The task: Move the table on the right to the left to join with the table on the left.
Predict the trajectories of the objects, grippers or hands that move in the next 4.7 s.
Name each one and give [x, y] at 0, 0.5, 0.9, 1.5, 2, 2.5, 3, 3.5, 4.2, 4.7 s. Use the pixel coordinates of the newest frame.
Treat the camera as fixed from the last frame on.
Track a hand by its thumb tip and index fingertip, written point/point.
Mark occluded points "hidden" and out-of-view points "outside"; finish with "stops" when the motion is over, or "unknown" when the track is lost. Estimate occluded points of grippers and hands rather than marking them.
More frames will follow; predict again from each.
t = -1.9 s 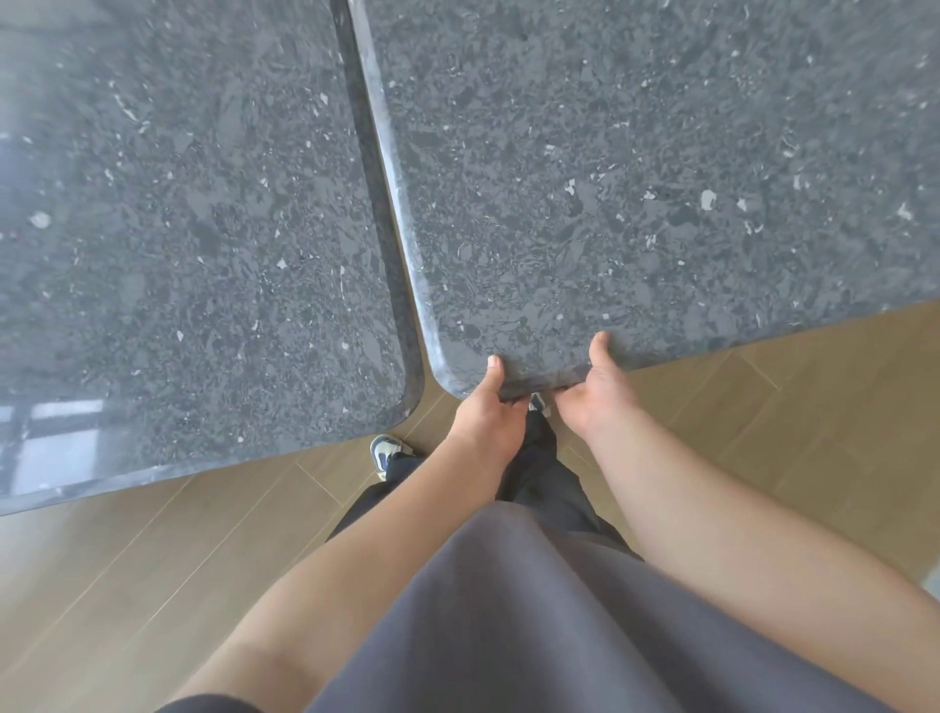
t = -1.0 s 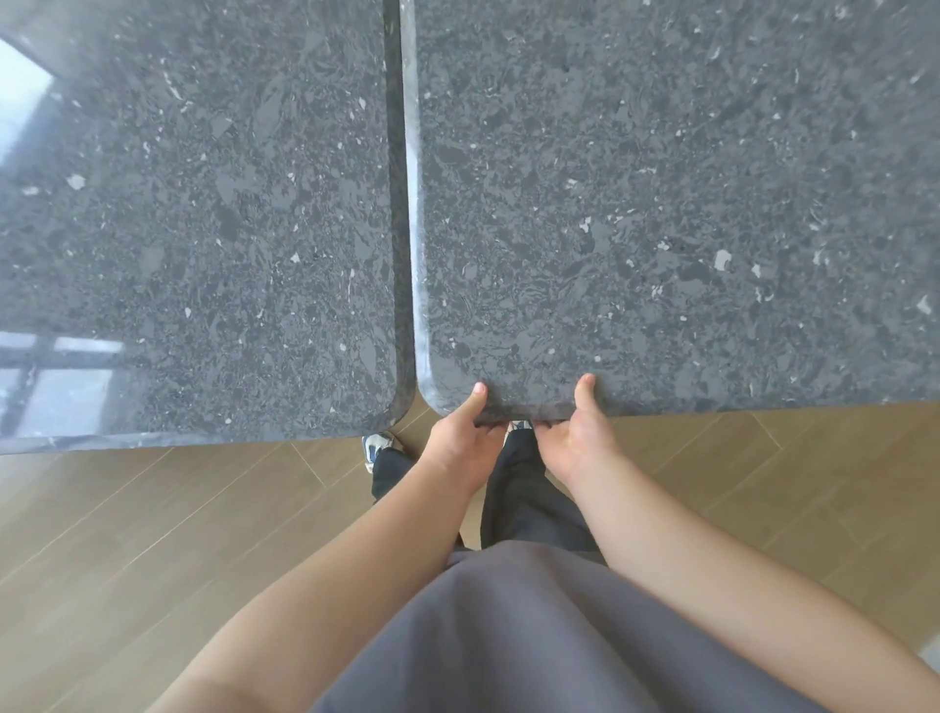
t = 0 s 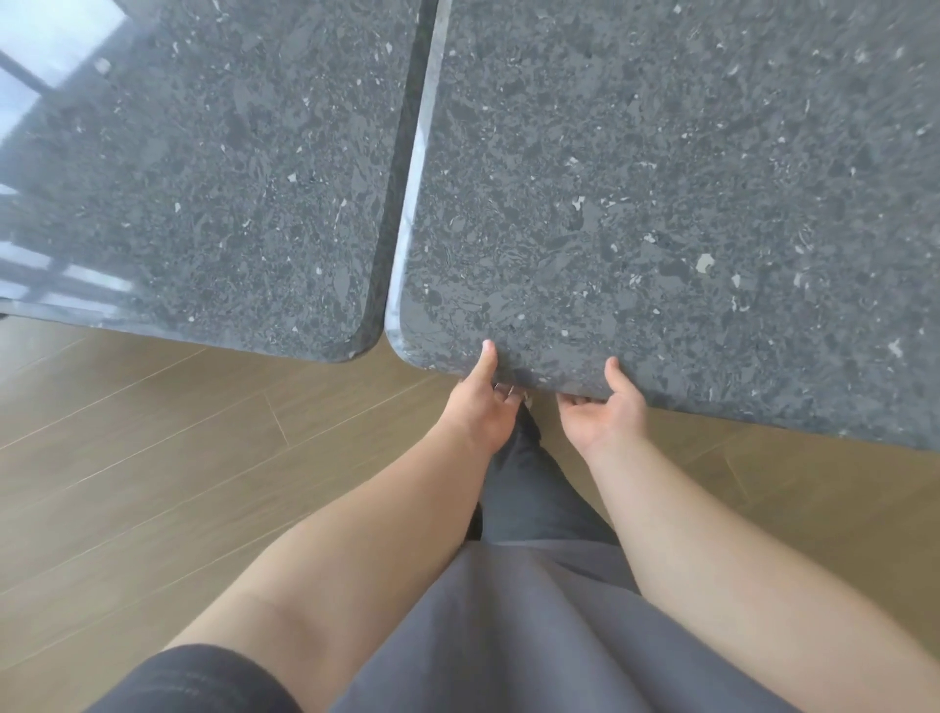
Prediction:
dark speckled square table: [683, 176] [707, 124] [693, 147] [695, 162] [696, 140] [661, 149] [737, 127] [772, 146] [780, 147] [670, 162]
left hand: [493, 340]/[507, 349] [496, 330]/[508, 339] [490, 334]/[502, 343] [492, 338]/[505, 350] [490, 339]/[502, 350] [508, 338]/[516, 358] [534, 342]/[542, 353] [527, 347]/[541, 355] [524, 356]/[537, 364] [488, 347]/[495, 360]
right hand: [596, 353]/[590, 352] [624, 339]/[590, 346] [622, 347]/[590, 353] [621, 354]/[595, 358] [618, 355]/[595, 358] [652, 357]/[628, 358] [665, 362]/[637, 359] [660, 366]/[632, 367] [657, 370]/[633, 372] [597, 349]/[575, 354]

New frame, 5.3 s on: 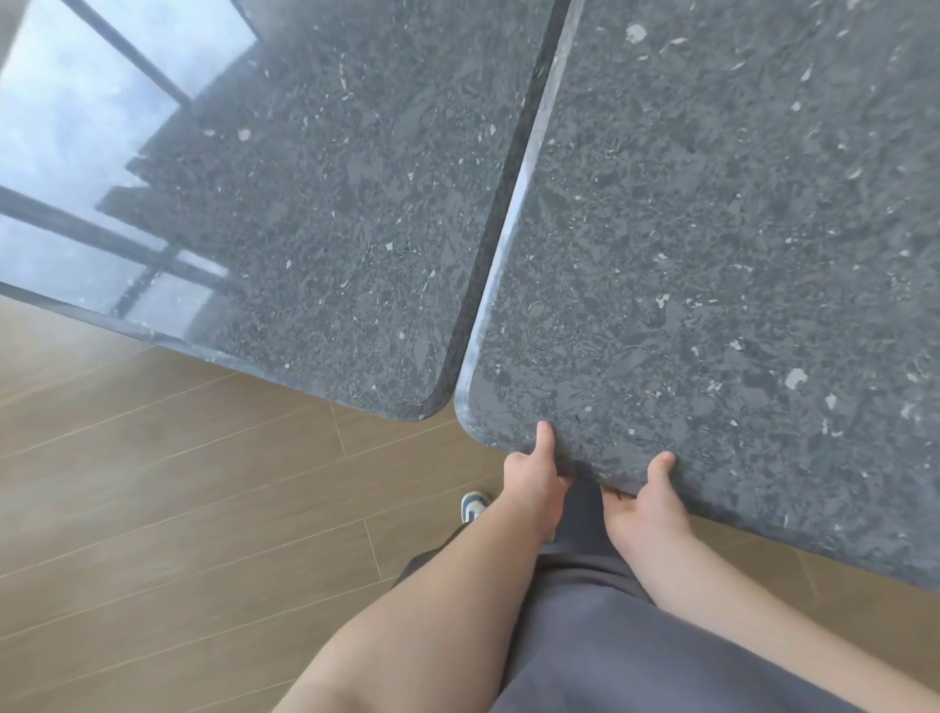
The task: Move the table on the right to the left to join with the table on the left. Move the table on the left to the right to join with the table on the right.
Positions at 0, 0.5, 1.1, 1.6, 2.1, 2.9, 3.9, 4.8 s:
dark speckled square table: [756, 257] [757, 276] [680, 276] [680, 276] [680, 276] hidden hidden hidden
left hand: [553, 422]/[554, 448] [547, 437]/[555, 437] [400, 421]/[415, 427] [249, 424]/[309, 416] outside outside outside outside
right hand: [658, 441]/[626, 443] [652, 439]/[629, 444] [532, 430]/[505, 449] [416, 416]/[396, 415] outside outside outside outside

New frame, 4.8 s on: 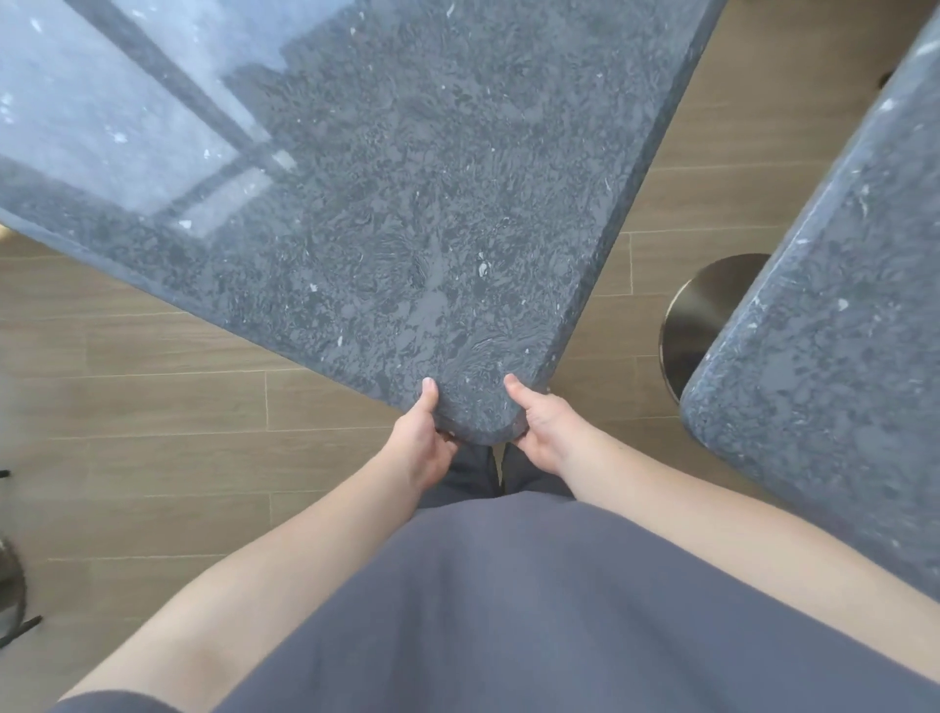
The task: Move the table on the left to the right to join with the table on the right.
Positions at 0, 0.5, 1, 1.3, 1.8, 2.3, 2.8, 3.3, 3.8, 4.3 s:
dark speckled square table: [374, 147] [394, 125] [448, 128] [463, 114] [453, 112] [424, 110] [423, 109] [449, 90] [427, 97] outside
left hand: [434, 377]/[458, 385] [439, 374]/[471, 380] [545, 361]/[572, 364] [572, 352]/[592, 357] [566, 355]/[584, 374] [496, 362]/[506, 371] [531, 355]/[527, 368] [557, 347]/[554, 361] [498, 374]/[498, 378] [27, 517]/[48, 491]
right hand: [500, 376]/[494, 377] [501, 378]/[495, 386] [600, 348]/[591, 356] [625, 336]/[612, 347] [628, 336]/[622, 346] [609, 368]/[606, 373] [596, 363]/[574, 366] [619, 352]/[600, 357] [621, 347]/[605, 357] [233, 415]/[237, 397]

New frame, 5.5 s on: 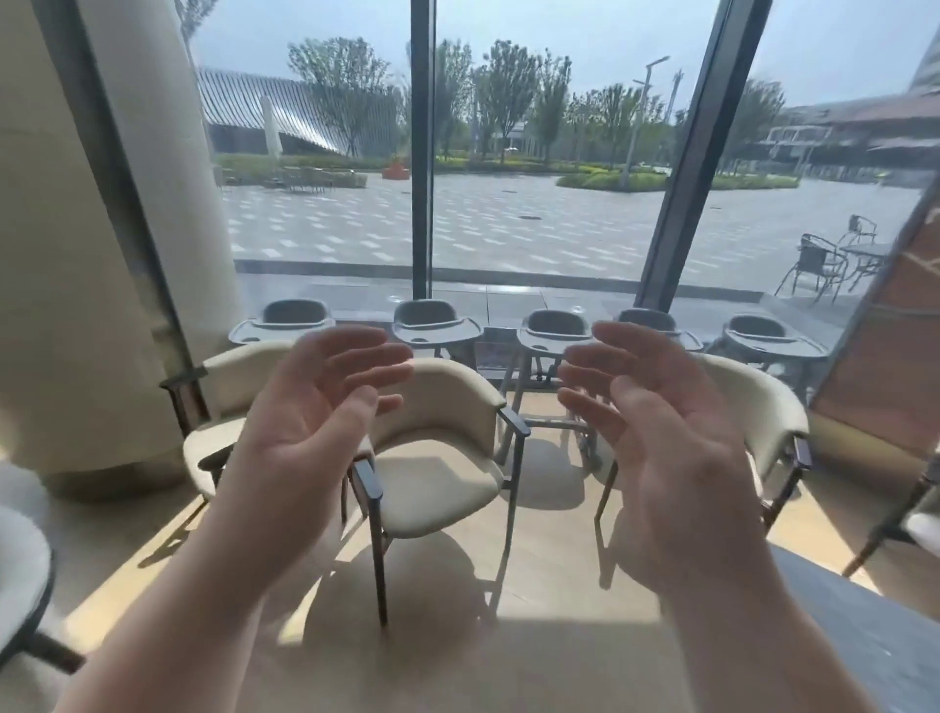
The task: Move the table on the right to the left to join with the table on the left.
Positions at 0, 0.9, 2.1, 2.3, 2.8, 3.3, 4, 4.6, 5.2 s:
left hand: [358, 396]/[380, 351] [559, 157]/[573, 130] [726, 219]/[735, 208] [777, 245]/[790, 235] outside outside outside outside outside
right hand: [620, 388]/[599, 339] [694, 170]/[693, 138] [798, 231]/[807, 217] [857, 259]/[867, 243] outside outside outside outside outside

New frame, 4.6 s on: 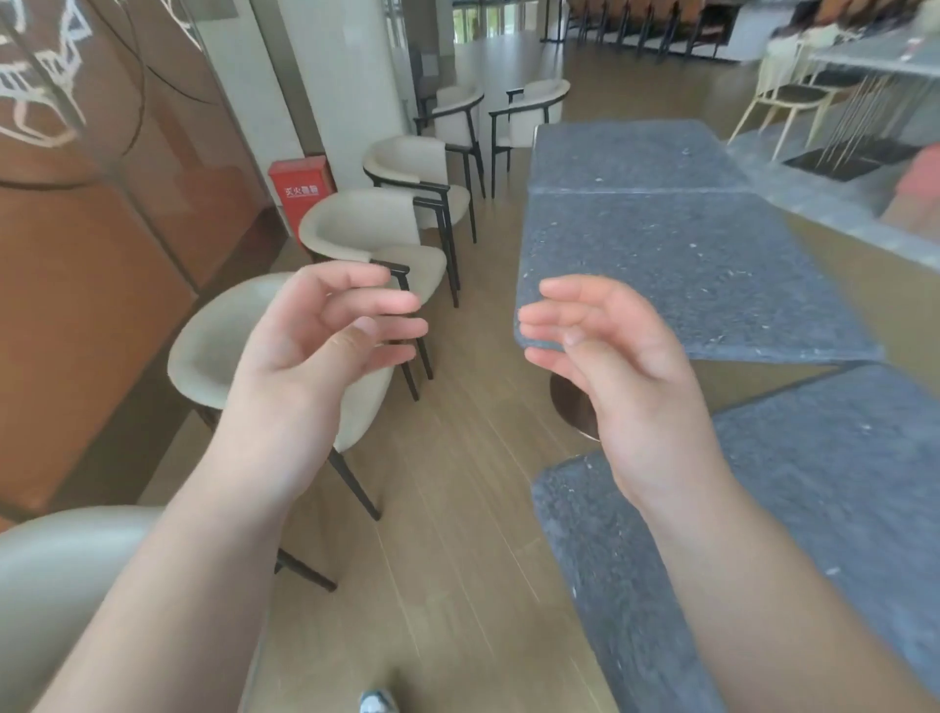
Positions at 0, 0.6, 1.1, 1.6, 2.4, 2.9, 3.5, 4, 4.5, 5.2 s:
dark speckled square table: [815, 544] [815, 544] [815, 544] [815, 544] [815, 544] [752, 586] [758, 553] [735, 515] [737, 510] [749, 517]
left hand: [365, 321]/[382, 280] [381, 237]/[396, 224] [505, 331]/[524, 328] [579, 373]/[598, 379] [569, 462]/[563, 467] [577, 481]/[565, 497] [579, 478]/[563, 496] [595, 399]/[586, 412] [590, 387]/[583, 396] [588, 410]/[583, 429]
right hand: [573, 333]/[547, 293] [459, 255]/[454, 234] [535, 357]/[546, 344] [601, 403]/[610, 395] [551, 512]/[535, 529] [575, 520]/[564, 523] [579, 515]/[567, 516] [587, 430]/[572, 435] [578, 414]/[560, 419] [591, 465]/[584, 463]

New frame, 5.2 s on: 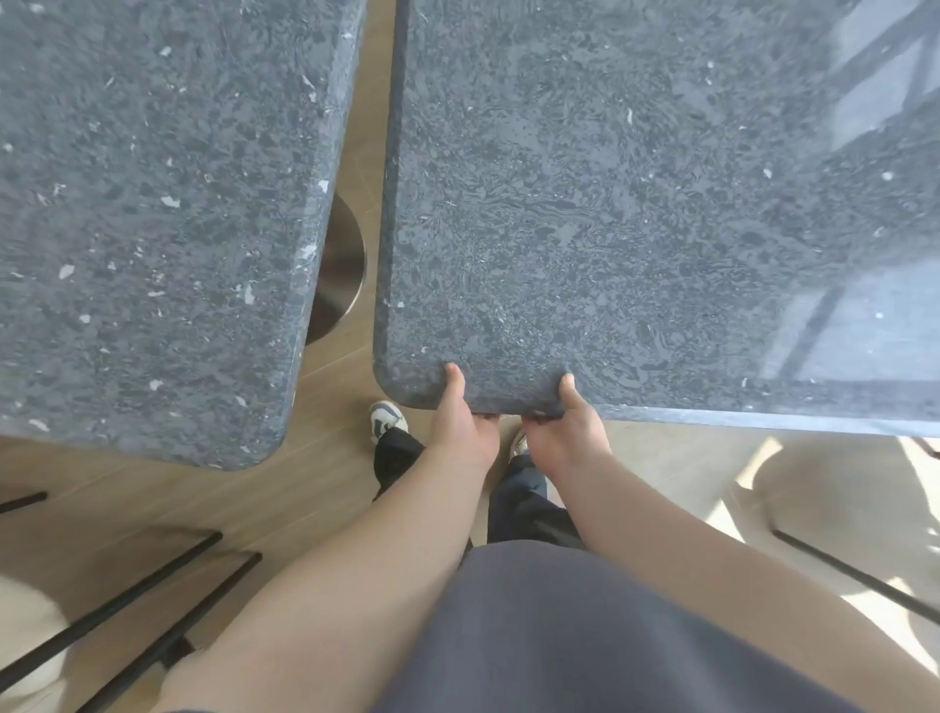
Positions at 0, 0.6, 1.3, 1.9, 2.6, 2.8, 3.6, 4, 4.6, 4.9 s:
dark speckled square table: [661, 191] [579, 164] [420, 108] [346, 17] [357, 63] [385, 29] [497, 152] [553, 240] [575, 320] [504, 352]
left hand: [457, 358]/[478, 367] [463, 357]/[476, 364] [410, 329]/[426, 335] [390, 317]/[407, 325] [349, 322]/[371, 342] [343, 313]/[366, 331] [352, 305]/[375, 320] [362, 324]/[382, 336] [414, 393]/[425, 395] [406, 394]/[429, 399]
right hand: [557, 375]/[534, 378] [562, 360]/[540, 375] [503, 343]/[486, 356] [488, 332]/[469, 349] [488, 332]/[470, 347] [475, 330]/[461, 354] [468, 326]/[448, 338] [482, 343]/[464, 353] [536, 401]/[509, 407] [533, 401]/[513, 414]

